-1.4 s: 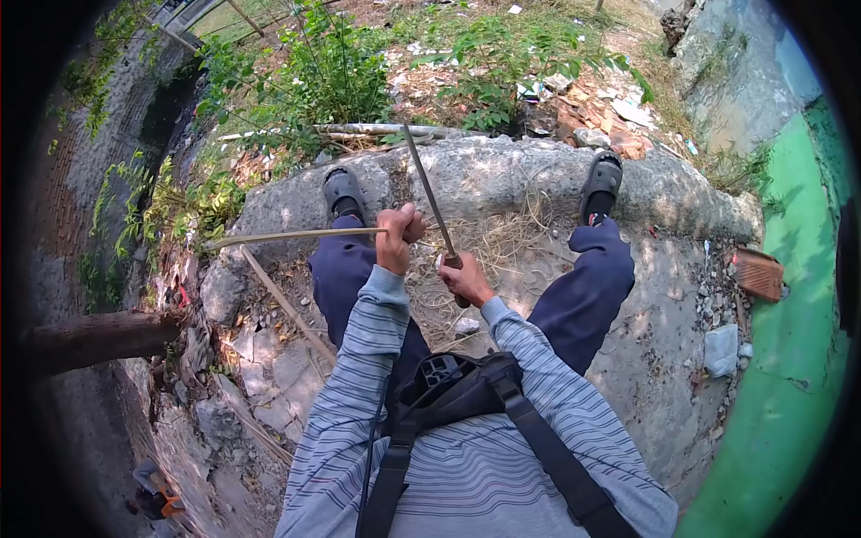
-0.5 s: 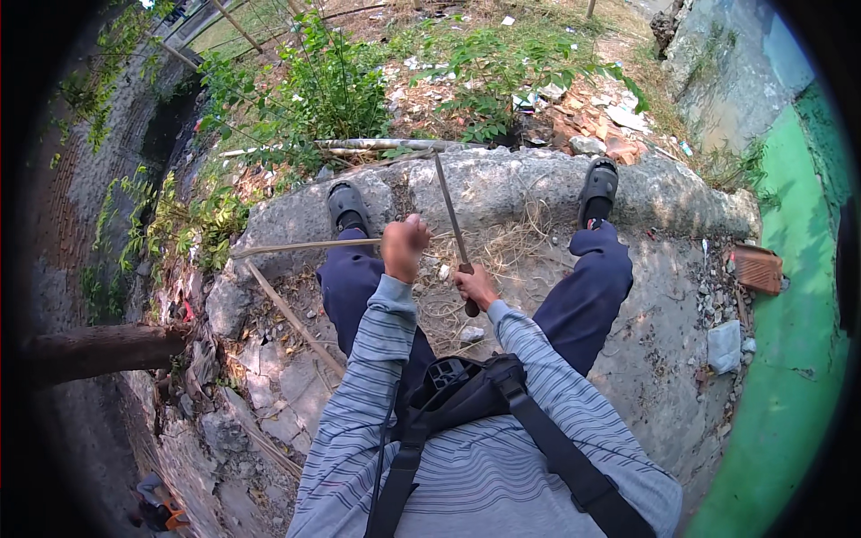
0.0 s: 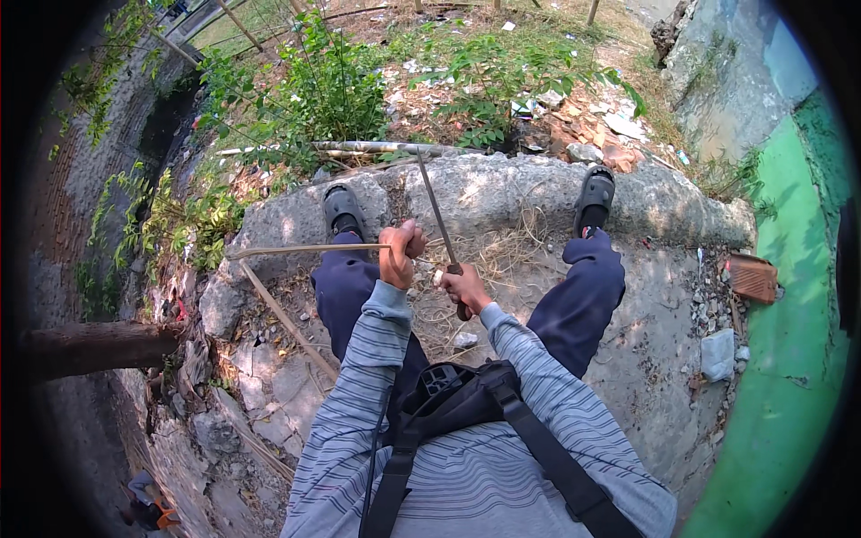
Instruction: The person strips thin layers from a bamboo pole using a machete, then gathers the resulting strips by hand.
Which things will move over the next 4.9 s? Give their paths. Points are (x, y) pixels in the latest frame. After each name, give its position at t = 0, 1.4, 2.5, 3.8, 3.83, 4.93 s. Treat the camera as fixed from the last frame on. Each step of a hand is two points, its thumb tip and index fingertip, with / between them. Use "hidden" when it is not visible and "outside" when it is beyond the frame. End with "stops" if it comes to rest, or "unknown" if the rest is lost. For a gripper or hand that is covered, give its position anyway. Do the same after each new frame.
machete with wooden handle: (443, 231) (447, 234) (472, 266) (471, 270) (471, 269) (427, 238)
thin bamboo strip being whittled: (361, 246) (363, 244) (360, 245) (343, 239) (346, 237) (353, 248)
left hand: (408, 222)/(402, 252) (407, 220)/(399, 249) (401, 219)/(395, 248) (380, 214)/(385, 243) (379, 213)/(385, 242) (382, 218)/(394, 252)
right hand: (441, 281)/(444, 283) (447, 283)/(451, 286) (468, 297)/(471, 298) (470, 301)/(472, 305) (470, 301)/(472, 304) (442, 284)/(446, 285)

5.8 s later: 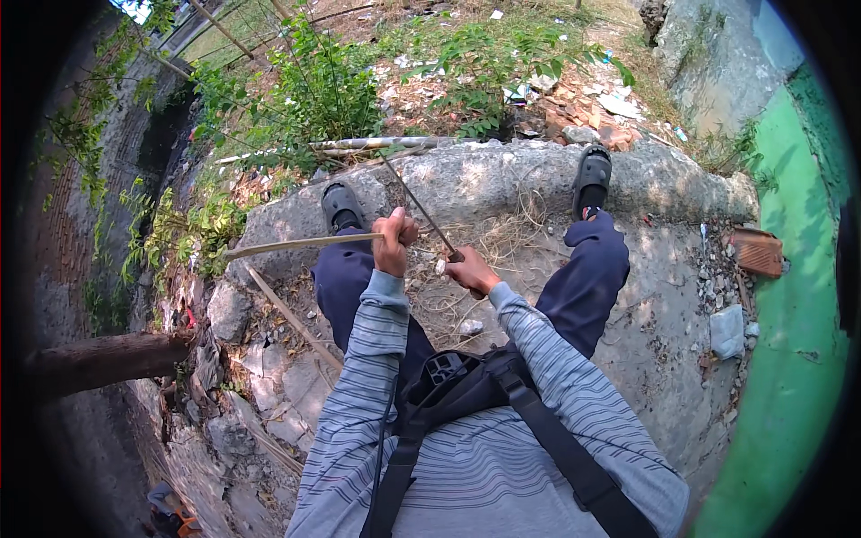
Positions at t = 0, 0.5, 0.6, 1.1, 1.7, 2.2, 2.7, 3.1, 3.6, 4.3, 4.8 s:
machete with wooden handle: (430, 223) (429, 224) (428, 229) (444, 229) (426, 223) (431, 228) (447, 235) (461, 237) (469, 246) (469, 252) (466, 245)
right hand: (442, 268)/(448, 271) (440, 270)/(445, 273) (440, 269)/(445, 271) (448, 270)/(451, 272) (436, 271)/(440, 274) (440, 272)/(446, 276) (456, 278)/(459, 282) (466, 280)/(470, 284) (473, 283)/(476, 285) stops

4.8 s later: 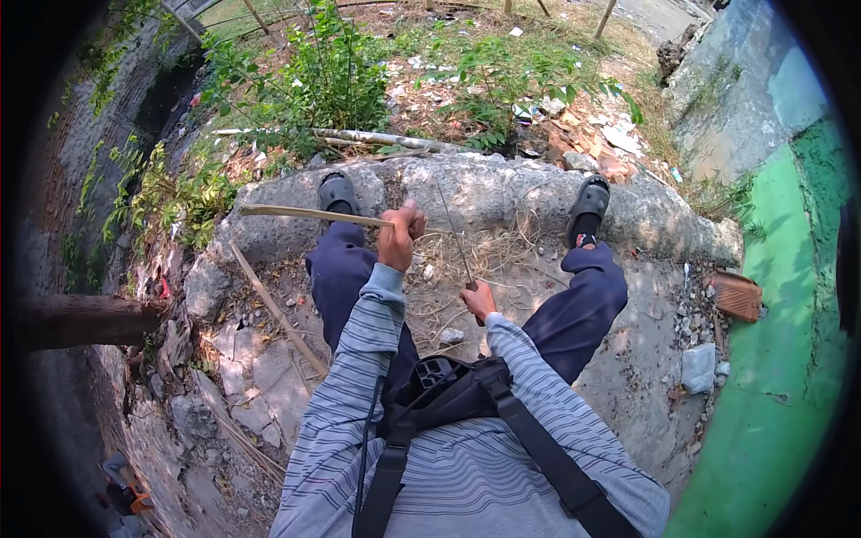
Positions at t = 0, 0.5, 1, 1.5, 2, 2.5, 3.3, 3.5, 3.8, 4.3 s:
machete with wooden handle: (460, 253) (464, 258) (441, 223) (441, 226) (422, 219) stops
thin bamboo strip being whittled: (361, 219) (356, 216) (343, 210) (341, 212) (342, 208) (351, 215) stops
left hand: (410, 200)/(400, 231) (404, 196)/(401, 229) (378, 189)/(392, 220) (376, 190)/(389, 216) (373, 187)/(386, 212) (395, 192)/(396, 222) (392, 193)/(394, 226) stops
right hand: (463, 291)/(467, 294) (463, 298)/(463, 303) (436, 271)/(438, 276) (431, 268)/(436, 272) (419, 268)/(421, 270) stops

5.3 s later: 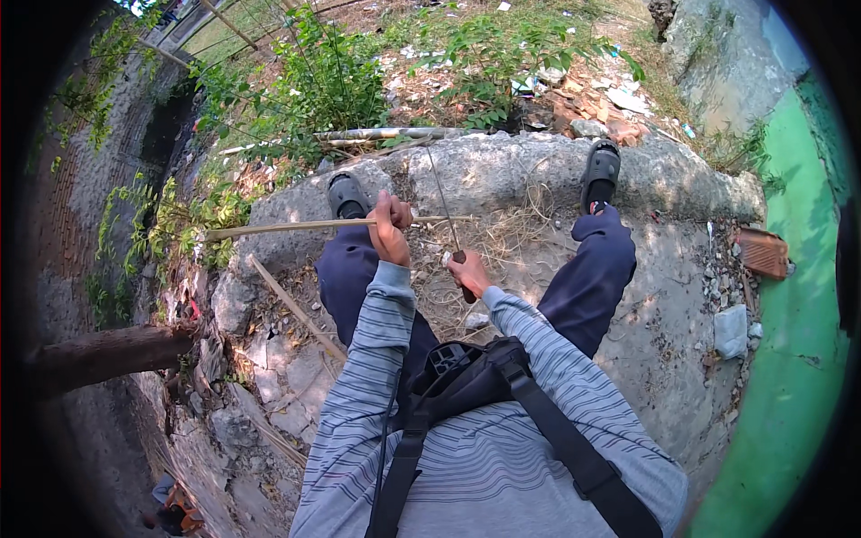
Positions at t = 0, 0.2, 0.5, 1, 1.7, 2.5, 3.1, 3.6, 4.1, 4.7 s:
machete with wooden handle: (449, 221) (452, 233) (471, 250) (486, 215) (433, 227) (433, 238) (443, 225) (436, 224) (436, 224) (448, 228)
thin bamboo strip being whittled: (344, 222) (345, 225) (348, 221) (354, 231) (367, 282) (366, 280) (368, 278) (368, 275) (370, 274) (381, 275)
left hand: (380, 192)/(390, 223) (378, 194)/(388, 224) (376, 191)/(387, 221) (412, 209)/(405, 220) (425, 239)/(409, 239) (412, 244)/(404, 239) (411, 242)/(407, 236) (410, 232)/(407, 232) (415, 228)/(408, 246) (420, 234)/(411, 248)
right hand: (449, 262)/(453, 266) (457, 268)/(462, 271) (468, 277)/(473, 281) (472, 250)/(473, 257) (448, 275)/(456, 276) (443, 284)/(452, 283) (445, 277)/(455, 278) (442, 277)/(451, 277) (443, 276)/(452, 276) (455, 273)/(461, 275)

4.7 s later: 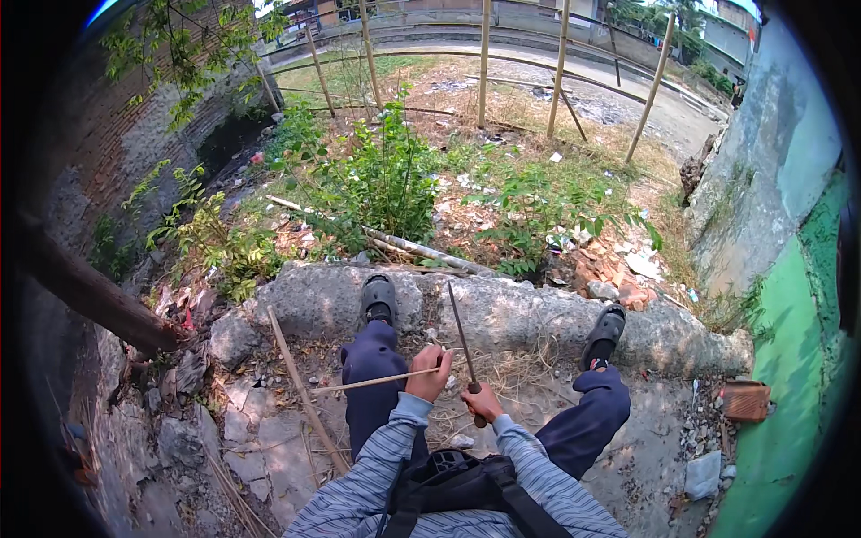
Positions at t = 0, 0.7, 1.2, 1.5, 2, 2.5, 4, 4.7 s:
machete with wooden handle: (467, 354) (476, 340) (461, 328) (467, 321) (522, 302) (592, 289) (479, 317) (473, 320)
thin bamboo strip being whittled: (406, 375) (381, 393) (412, 395) (420, 387) (430, 376) (453, 372) (463, 382) (461, 382)
left hand: (451, 352)/(439, 361) (435, 358)/(436, 354) (447, 370)/(445, 372) (442, 370)/(439, 373) (405, 382)/(402, 388) (384, 397)/(418, 406) (474, 376)/(474, 382) (472, 375)/(469, 385)
right hand: (461, 393)/(467, 396) (471, 379)/(479, 389) (487, 378)/(492, 373) (486, 379)/(490, 373) (508, 350)/(513, 352) (543, 327)/(544, 329) (504, 357)/(513, 352) (504, 357)/(508, 352)

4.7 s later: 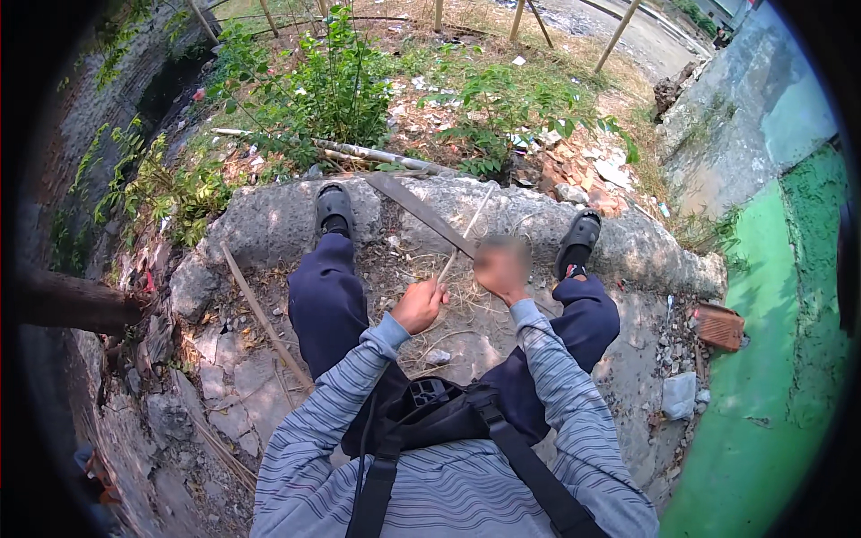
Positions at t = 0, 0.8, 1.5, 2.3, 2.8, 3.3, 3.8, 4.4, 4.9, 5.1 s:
machete with wooden handle: (437, 225) (416, 236) (415, 252) (455, 242) (475, 222) (423, 249) (495, 224) (533, 228) (409, 260) (421, 254)
thin bamboo strip being whittled: (430, 296) (428, 294) (425, 307) (408, 352) (404, 338) (424, 320) (437, 320) (429, 325) (436, 304) (438, 304)
left hand: (443, 287)/(440, 299) (438, 292)/(433, 299) (436, 311)/(429, 315) (426, 340)/(418, 348) (426, 310)/(425, 324) (442, 298)/(442, 313) (453, 308)/(459, 308) (432, 331)/(431, 349) (440, 303)/(448, 311) (442, 305)/(453, 312)
right hand: (476, 264)/(479, 258) (468, 273)/(472, 268) (468, 286)/(468, 281) (482, 285)/(482, 281) (483, 272)/(488, 274) (465, 292)/(468, 290) (470, 267)/(471, 275) (504, 256)/(498, 252) (453, 305)/(455, 301) (452, 305)/(456, 301)

